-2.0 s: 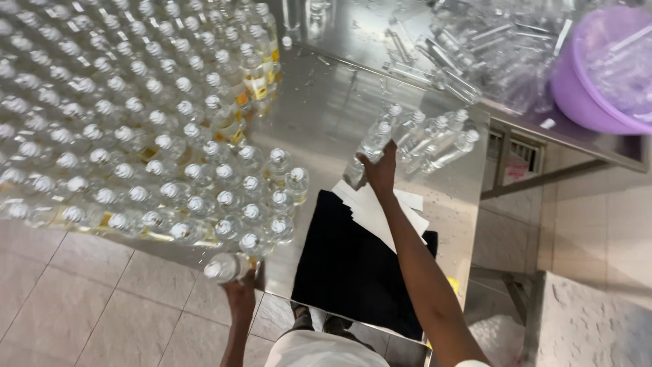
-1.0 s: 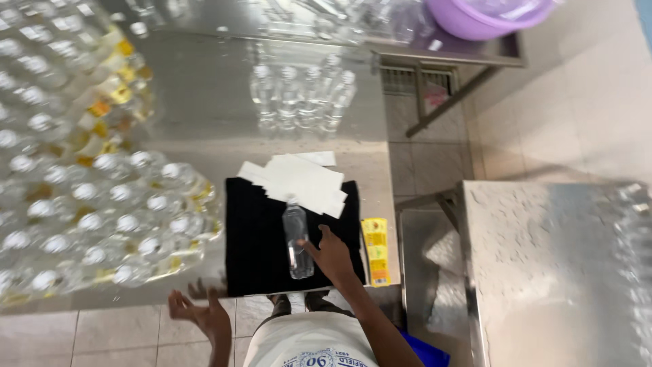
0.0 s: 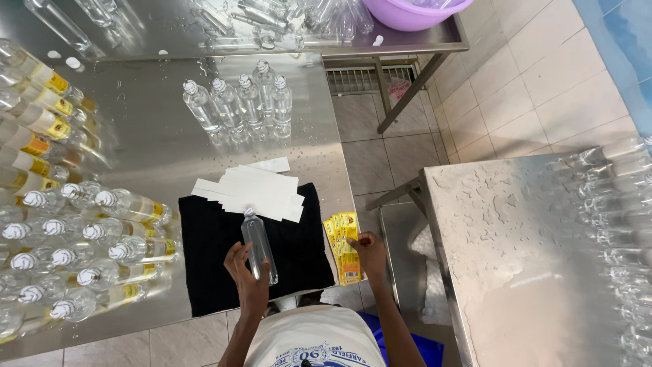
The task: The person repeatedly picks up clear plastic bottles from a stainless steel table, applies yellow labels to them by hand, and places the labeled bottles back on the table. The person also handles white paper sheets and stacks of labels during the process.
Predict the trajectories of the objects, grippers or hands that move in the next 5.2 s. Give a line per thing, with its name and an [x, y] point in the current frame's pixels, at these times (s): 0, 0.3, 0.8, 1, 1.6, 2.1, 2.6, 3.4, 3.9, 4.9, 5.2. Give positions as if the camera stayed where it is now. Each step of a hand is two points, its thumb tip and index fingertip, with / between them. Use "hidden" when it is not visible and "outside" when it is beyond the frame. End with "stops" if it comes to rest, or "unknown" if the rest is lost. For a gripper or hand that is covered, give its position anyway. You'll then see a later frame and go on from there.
yellow label: [346, 248] [331, 257] [277, 251] [276, 261] [262, 278] [260, 281] [223, 275] [267, 263] [261, 221] [243, 262] [228, 268]
white backing paper strip: hidden hidden hidden hidden hidden hidden hidden hidden [316, 224] [258, 234] hidden
left hand: [266, 261]/[252, 246] [292, 252]/[288, 236] [267, 250]/[272, 244] [267, 260]/[272, 257] [252, 269]/[256, 262] [246, 277]/[254, 272] [209, 263]/[212, 250] [273, 277]/[269, 252] [232, 210]/[238, 210] [234, 269]/[232, 266] [222, 266]/[228, 263]
right hand: [349, 240]/[355, 242] [329, 250]/[334, 249] [290, 267]/[282, 251] [272, 271]/[277, 248] [259, 275]/[262, 263] [271, 267]/[274, 269] [288, 289]/[287, 276] [275, 263]/[270, 258] [345, 234]/[344, 228] [266, 246]/[261, 241] [251, 253]/[249, 239]

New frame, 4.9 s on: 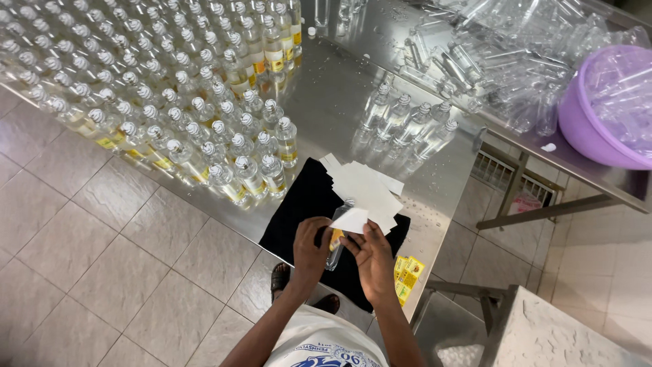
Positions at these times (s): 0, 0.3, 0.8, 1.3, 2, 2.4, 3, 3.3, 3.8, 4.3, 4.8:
clear plastic bottle: [337, 243] [337, 243] [337, 243] [337, 243] [337, 243] [337, 243] [337, 243] [340, 230] [297, 211] [232, 227] [202, 219]
yellow label: [344, 226] [326, 225] [321, 223] [328, 239] [332, 246] [332, 246] [331, 246] [335, 250] [311, 237] [263, 232] [223, 222]
left hand: [330, 228]/[330, 225] [320, 220]/[323, 222] [314, 225]/[313, 227] [328, 247]/[330, 247] [327, 240]/[318, 253] [327, 241]/[318, 252] [326, 245]/[317, 253] [320, 246]/[305, 236] [305, 241]/[286, 224] [262, 239]/[257, 226] [228, 227]/[222, 210]
right hand: [366, 229]/[363, 223] [348, 227]/[351, 217] [331, 265]/[335, 256] [337, 253]/[335, 255] [341, 250]/[339, 259] [341, 247]/[337, 260] [338, 247]/[338, 256] [324, 247]/[340, 249] [296, 251]/[316, 238] [262, 262]/[272, 236] [236, 235]/[245, 209]

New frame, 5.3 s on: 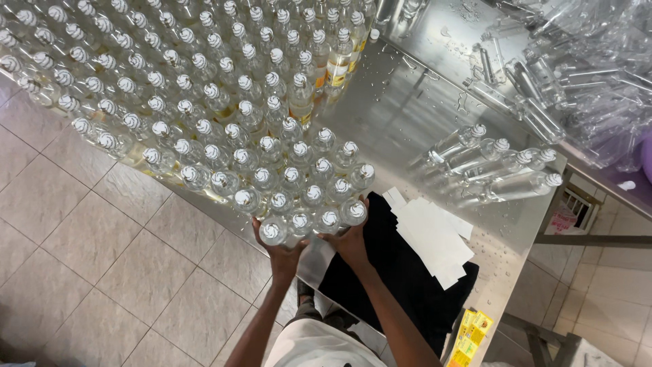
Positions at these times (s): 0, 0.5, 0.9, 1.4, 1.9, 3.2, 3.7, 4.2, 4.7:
clear plastic bottle: [275, 232] [292, 221] [311, 202] stops
clear plastic bottle: [522, 187] [522, 187] [522, 187] [522, 187] [522, 187] [502, 243] [407, 293] [415, 296] [417, 302]
bunch of labeled bottles: [352, 186] [359, 170] [360, 134] [356, 99] [348, 83] [346, 91] stops
left hand: [304, 233]/[257, 219] [321, 221]/[273, 214] [334, 210]/[287, 202] [331, 208]/[289, 197] [329, 208]/[288, 198] [329, 218]/[283, 205] [385, 299]/[378, 269] [411, 317]/[400, 278] [414, 312]/[402, 277]
right hand: [315, 233]/[367, 199] [331, 210]/[376, 172] [341, 169]/[365, 138] [338, 128]/[373, 101] [343, 117]/[364, 87] [476, 244]/[508, 246] [424, 292]/[429, 288] [476, 346]/[480, 346] [485, 352]/[483, 355]

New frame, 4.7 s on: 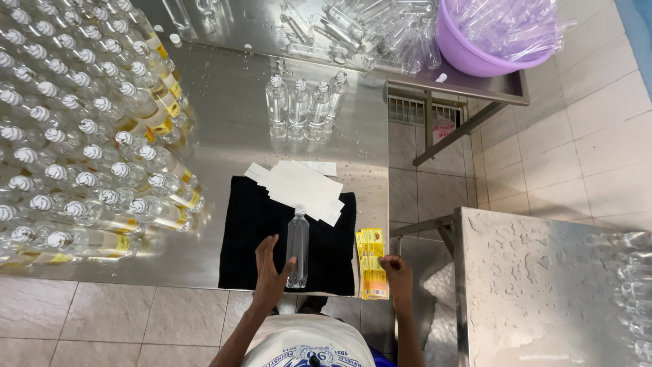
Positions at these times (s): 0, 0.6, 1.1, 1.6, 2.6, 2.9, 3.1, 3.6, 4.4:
yellow label: [374, 263] [303, 245] [290, 258] [276, 270] hidden hidden hidden hidden hidden
yellow label: hidden hidden hidden hidden [369, 261] [368, 260] [369, 263] [356, 262] [307, 260]
left hand: [293, 259]/[278, 236] [293, 246]/[291, 254] [272, 253]/[276, 245] [253, 249]/[260, 244] [280, 304]/[277, 318] [277, 312]/[273, 324] [277, 318]/[273, 329] [301, 304]/[308, 290] [291, 262]/[292, 261]
right hand: [380, 260]/[381, 263] [300, 260]/[305, 241] [278, 260]/[280, 241] [279, 257]/[282, 232] [330, 272]/[324, 271] [367, 253]/[377, 251] [371, 257]/[381, 257] [359, 256]/[365, 260] [295, 268]/[296, 246]

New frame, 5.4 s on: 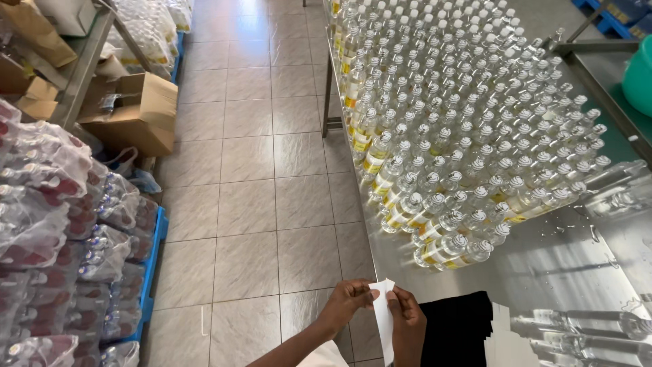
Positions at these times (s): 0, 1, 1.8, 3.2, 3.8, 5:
yellow label: [384, 318] [425, 347] outside outside outside outside
left hand: [380, 291]/[386, 291] [434, 332]/[442, 313] outside outside outside outside
right hand: [391, 297]/[390, 291] [444, 345]/[436, 344] outside outside outside outside

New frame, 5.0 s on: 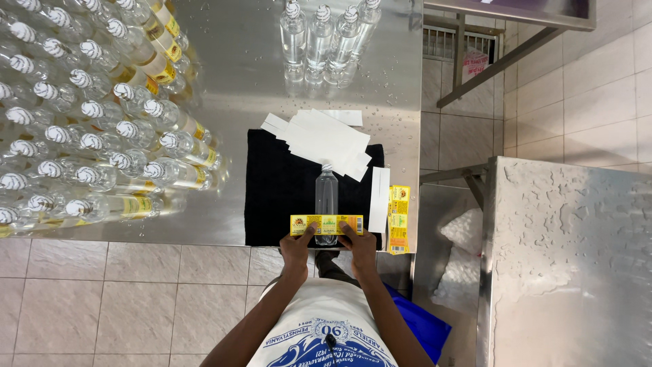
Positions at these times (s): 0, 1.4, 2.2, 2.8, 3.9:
clear plastic bottle: [326, 204] [252, 217] [155, 214] [144, 191] [151, 193]
clear plastic bottle: [365, 26] [365, 26] [365, 26] [368, 26] [328, 194]
yellow label: [326, 225] [282, 226] [176, 217] hidden hidden
left hand: [317, 220]/[312, 230] [280, 229]/[268, 209] [194, 210]/[157, 208] [184, 189]/[148, 193] [330, 217]/[311, 193]
right hand: [340, 222]/[342, 227] [298, 237]/[323, 203] [328, 122]/[336, 107] [366, 44]/[386, 6] [398, 211]/[406, 211]

